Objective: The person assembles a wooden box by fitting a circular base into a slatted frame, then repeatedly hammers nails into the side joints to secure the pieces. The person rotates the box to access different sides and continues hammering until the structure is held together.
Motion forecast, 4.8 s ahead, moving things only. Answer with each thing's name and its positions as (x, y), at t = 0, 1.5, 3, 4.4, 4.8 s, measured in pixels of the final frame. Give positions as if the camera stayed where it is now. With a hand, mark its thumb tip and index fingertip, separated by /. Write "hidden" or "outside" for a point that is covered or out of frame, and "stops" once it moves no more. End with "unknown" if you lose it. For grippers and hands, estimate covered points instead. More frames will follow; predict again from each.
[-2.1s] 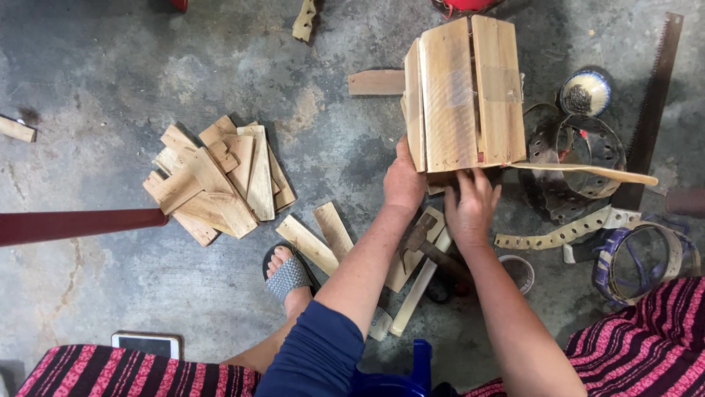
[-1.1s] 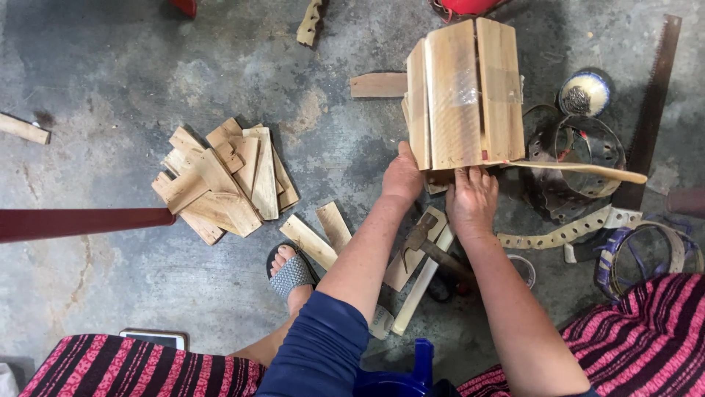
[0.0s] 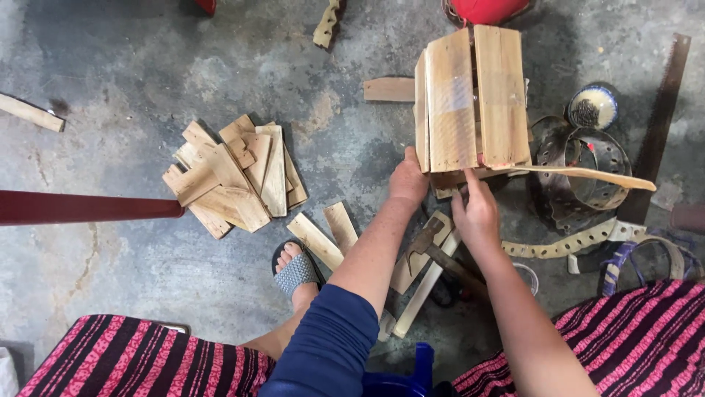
claw hammer: (441, 257) (450, 253) (473, 221) (480, 219) (463, 235)
right hand: (456, 195)/(464, 167) (442, 258)/(452, 243) (466, 195)/(472, 195) (478, 222)/(487, 211) (453, 241)/(471, 228)

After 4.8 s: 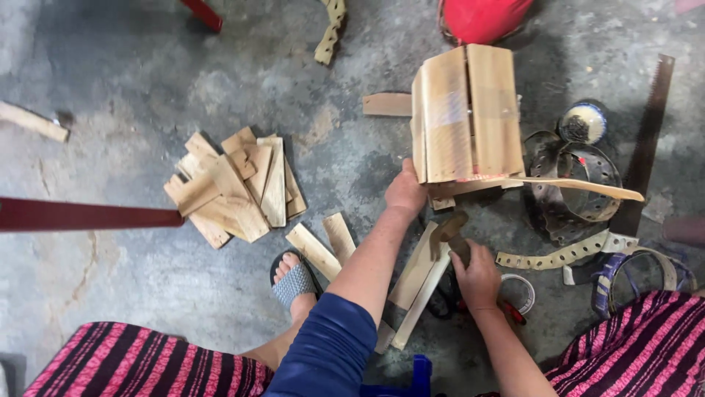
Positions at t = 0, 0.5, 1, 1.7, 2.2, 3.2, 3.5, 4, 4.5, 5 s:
claw hammer: (460, 248) (455, 234) stops
left hand: (423, 177)/(415, 174) (424, 177)/(415, 174) (427, 176)/(417, 170) (426, 181)/(416, 175) (430, 181)/(421, 174) (437, 179)/(420, 172) (439, 178)/(422, 175) (444, 186)/(428, 177) stops
right hand: (450, 254)/(468, 241) (448, 210)/(462, 196) (438, 193)/(461, 175) (444, 193)/(449, 181) (445, 187)/(447, 185) (443, 190)/(446, 185) (443, 190)/(446, 184) (443, 191)/(447, 184) (443, 192)/(448, 182) (459, 232)/(468, 221)

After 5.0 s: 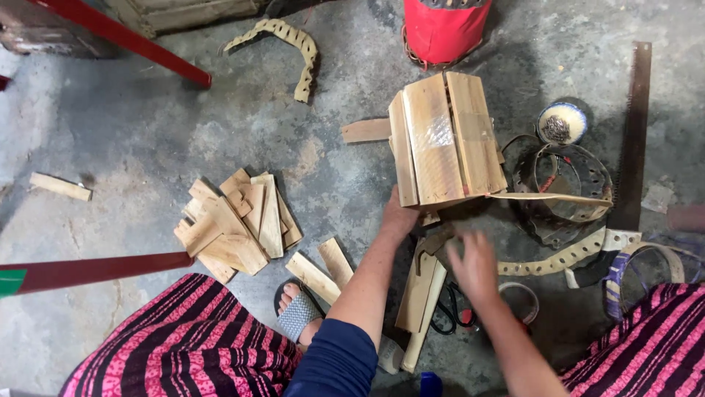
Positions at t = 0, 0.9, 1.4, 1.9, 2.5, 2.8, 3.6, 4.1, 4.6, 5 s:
claw hammer: (438, 247) (444, 261) (451, 242) (435, 249) (448, 243) (437, 239) (435, 243) (449, 240) (448, 240) (452, 245)
right hand: (448, 243)/(456, 232) (462, 281)/(467, 255) (453, 233)/(470, 223) (448, 222)/(446, 229) (453, 222)/(459, 234) (445, 227)/(458, 241) (450, 222)/(445, 227) (456, 231)/(464, 228) (449, 238)/(464, 233) (456, 239)/(466, 243)

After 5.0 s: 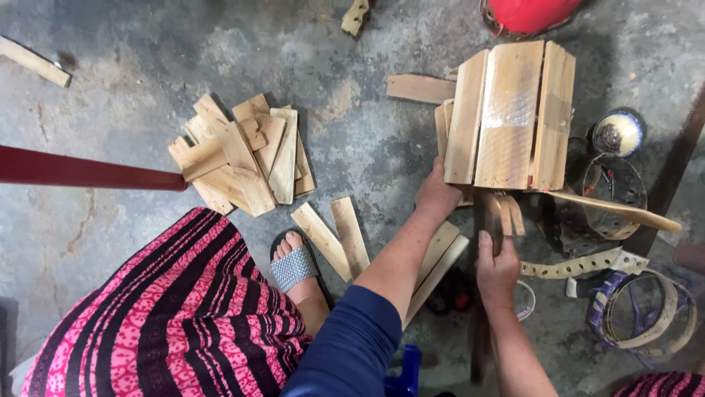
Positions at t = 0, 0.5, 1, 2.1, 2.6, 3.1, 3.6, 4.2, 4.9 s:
claw hammer: (492, 237) (484, 260) (478, 234) (466, 236) (466, 236) (466, 236) (485, 263) (489, 232) (489, 231)
left hand: (462, 183)/(449, 165) (462, 175)/(445, 166) (465, 178)/(440, 163) (465, 206)/(454, 187) (458, 201)/(458, 184) (449, 205)/(447, 198) (446, 202)/(453, 190) stops
right hand: (483, 230)/(490, 236) (473, 261)/(488, 255) (470, 239)/(484, 221) (463, 219)/(467, 193) (464, 219)/(468, 191) (477, 229)/(489, 196) (473, 266)/(485, 254) (476, 217)/(486, 220) (471, 217)/(483, 226)

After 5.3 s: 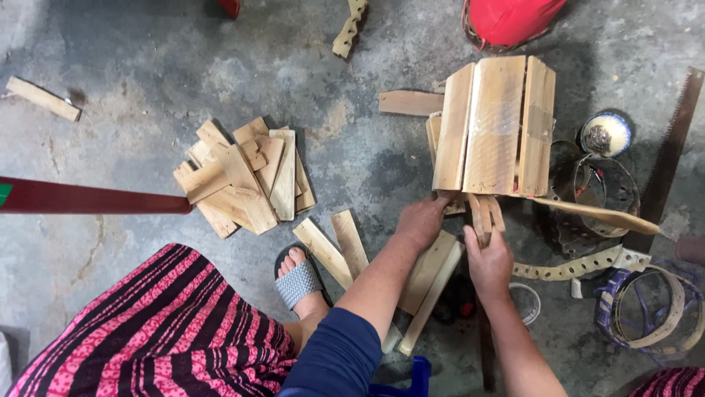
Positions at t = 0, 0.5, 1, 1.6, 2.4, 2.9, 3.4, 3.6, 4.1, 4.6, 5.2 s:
left hand: (447, 210)/(450, 200) (447, 209)/(450, 202) (449, 208)/(454, 198) (446, 209)/(449, 192) (447, 209)/(455, 191) (454, 203)/(450, 197) (449, 202)/(434, 192) (462, 192)/(433, 150) (450, 188)/(442, 168) (440, 191)/(434, 165) (444, 187)/(435, 165)

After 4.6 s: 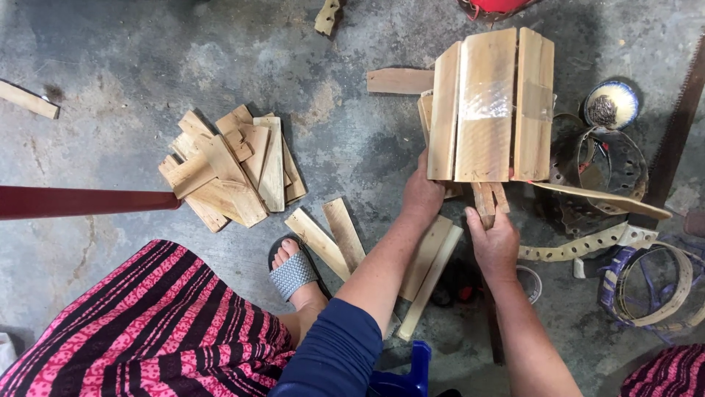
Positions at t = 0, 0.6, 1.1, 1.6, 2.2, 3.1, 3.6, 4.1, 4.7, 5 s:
left hand: (437, 174)/(430, 148) (442, 170)/(431, 148) (452, 174)/(433, 161) (456, 218)/(447, 199) (454, 199)/(457, 186) (435, 202)/(452, 187) (434, 198)/(456, 180) (449, 203)/(456, 178) (447, 200)/(457, 176) (445, 202)/(451, 179)
right hand: (468, 207)/(482, 220) (470, 208)/(484, 210) (469, 207)/(482, 213) (473, 207)/(485, 202) (473, 207)/(486, 206) (476, 207)/(488, 211) (469, 208)/(486, 204) (476, 211)/(494, 208) (477, 215)/(494, 212) (477, 224)/(490, 239)

